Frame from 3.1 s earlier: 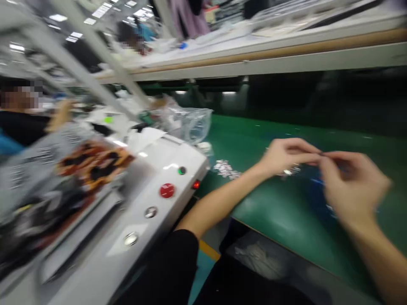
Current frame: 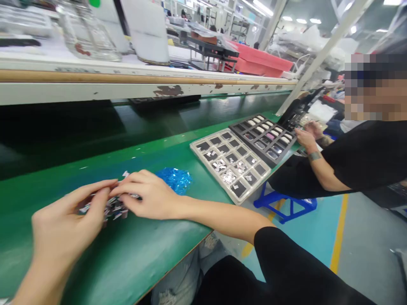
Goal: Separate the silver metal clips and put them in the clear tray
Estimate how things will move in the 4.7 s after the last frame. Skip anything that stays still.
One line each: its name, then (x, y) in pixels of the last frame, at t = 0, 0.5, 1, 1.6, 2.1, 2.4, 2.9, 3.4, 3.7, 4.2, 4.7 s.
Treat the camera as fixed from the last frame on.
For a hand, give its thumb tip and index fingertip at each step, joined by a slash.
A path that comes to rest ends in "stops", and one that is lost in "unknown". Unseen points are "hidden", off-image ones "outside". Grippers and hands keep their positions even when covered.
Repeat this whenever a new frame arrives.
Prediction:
left hand: (108, 191)/(115, 183) (119, 186)/(120, 185) (129, 190)/(120, 187) (118, 189)/(119, 188) (123, 187)/(118, 189) (121, 187)/(118, 188) (121, 187)/(117, 189) (118, 187)/(117, 187) (115, 186)/(112, 186) (114, 185)/(111, 186) (115, 183)/(106, 184)
right hand: (120, 194)/(108, 198) (119, 190)/(113, 180) (121, 186)/(121, 181) (120, 188)/(123, 188) (119, 193)/(122, 194) (118, 194)/(123, 195) (122, 195)/(124, 196) (123, 193)/(126, 195) (127, 188)/(134, 188) (139, 172)/(149, 178) (143, 168)/(145, 174)

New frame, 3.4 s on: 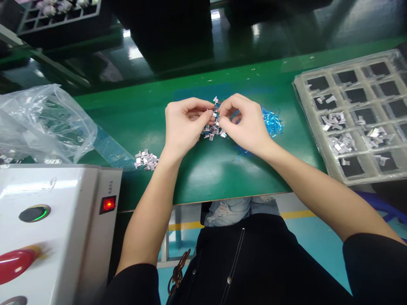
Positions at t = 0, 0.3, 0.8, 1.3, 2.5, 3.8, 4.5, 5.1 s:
small silver metal clip: (215, 114) (211, 108) (211, 107) (210, 105) hidden hidden hidden hidden
left hand: (216, 111)/(214, 110) (214, 109)/(211, 108) (213, 107)/(210, 108) (214, 105)/(207, 104) (355, 105)/(336, 125) (223, 81)/(216, 77) (226, 106)/(216, 109) (226, 105)/(217, 109)
right hand: (218, 119)/(220, 121) (219, 116)/(225, 118) (231, 102)/(239, 112) (235, 99)/(235, 107) (223, 119)/(219, 121) (224, 117)/(215, 116) (224, 103)/(222, 100) (225, 108)/(224, 109)

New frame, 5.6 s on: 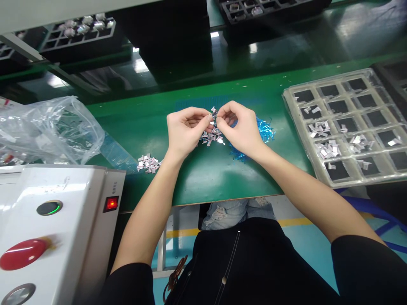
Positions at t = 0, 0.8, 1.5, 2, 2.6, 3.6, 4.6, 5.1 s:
small silver metal clip: (214, 117) (213, 121) (212, 121) (211, 115) (207, 111) (209, 110) (246, 101) (292, 93)
left hand: (220, 116)/(213, 118) (221, 116)/(212, 119) (219, 114)/(210, 118) (216, 114)/(209, 117) (211, 110)/(204, 114) (213, 110)/(207, 114) (252, 104)/(241, 107) (306, 94)/(284, 100)
right hand: (219, 120)/(218, 121) (216, 121)/(216, 123) (216, 124)/(215, 125) (215, 124)/(215, 125) (220, 124)/(219, 124) (233, 121)/(227, 124) (227, 123)/(223, 123) (222, 116)/(217, 117)

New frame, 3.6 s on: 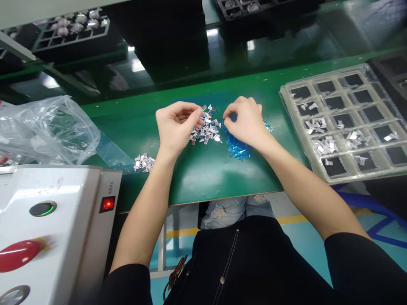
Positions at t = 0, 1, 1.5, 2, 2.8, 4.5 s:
small silver metal clip: (204, 108) (241, 98) (286, 89) (329, 96) hidden hidden
left hand: (208, 107)/(202, 112) (246, 100)/(237, 104) (301, 89)/(279, 96) (321, 99)/(320, 105) (323, 122)/(326, 128) (243, 114)/(245, 117)
right hand: (230, 119)/(224, 122) (223, 121)/(220, 121) (219, 114)/(214, 115) unknown

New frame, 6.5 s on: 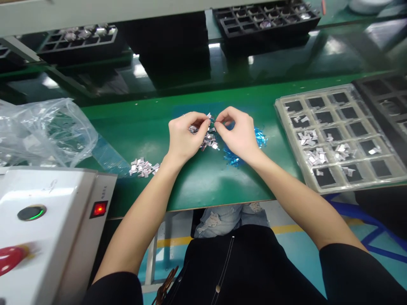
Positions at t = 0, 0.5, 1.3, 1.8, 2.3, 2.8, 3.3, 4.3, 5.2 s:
small silver metal clip: (212, 119) (211, 120) hidden hidden (208, 123) (211, 124) (208, 127) stops
right hand: (217, 124)/(214, 124) (210, 122)/(211, 124) (214, 122)/(209, 125) (214, 119)/(209, 120) (213, 126)/(211, 128) (217, 123)/(216, 128) (212, 127)/(213, 133) (213, 132)/(214, 136) (214, 130)/(212, 133)

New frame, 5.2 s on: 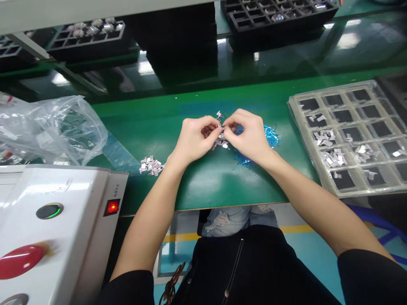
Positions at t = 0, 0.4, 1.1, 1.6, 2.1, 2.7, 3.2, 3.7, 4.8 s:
small silver metal clip: (222, 127) (215, 125) (217, 126) (220, 128) (220, 126) (218, 124) (219, 125) (219, 124) (215, 117)
left hand: (219, 131)/(220, 133) (210, 128)/(210, 129) (214, 130)/(212, 131) (228, 132)/(218, 129) (223, 129)/(219, 128) (224, 126)/(218, 128) (224, 125)/(218, 128) (221, 126)/(219, 127) (220, 118)/(213, 119)
right hand: (227, 129)/(225, 131) (221, 126)/(215, 126) (222, 126)/(220, 131) (225, 124)/(223, 130) (227, 125)/(226, 132) (226, 126)/(226, 132) (225, 127)/(225, 132) (223, 128)/(224, 135) (239, 111)/(234, 118)

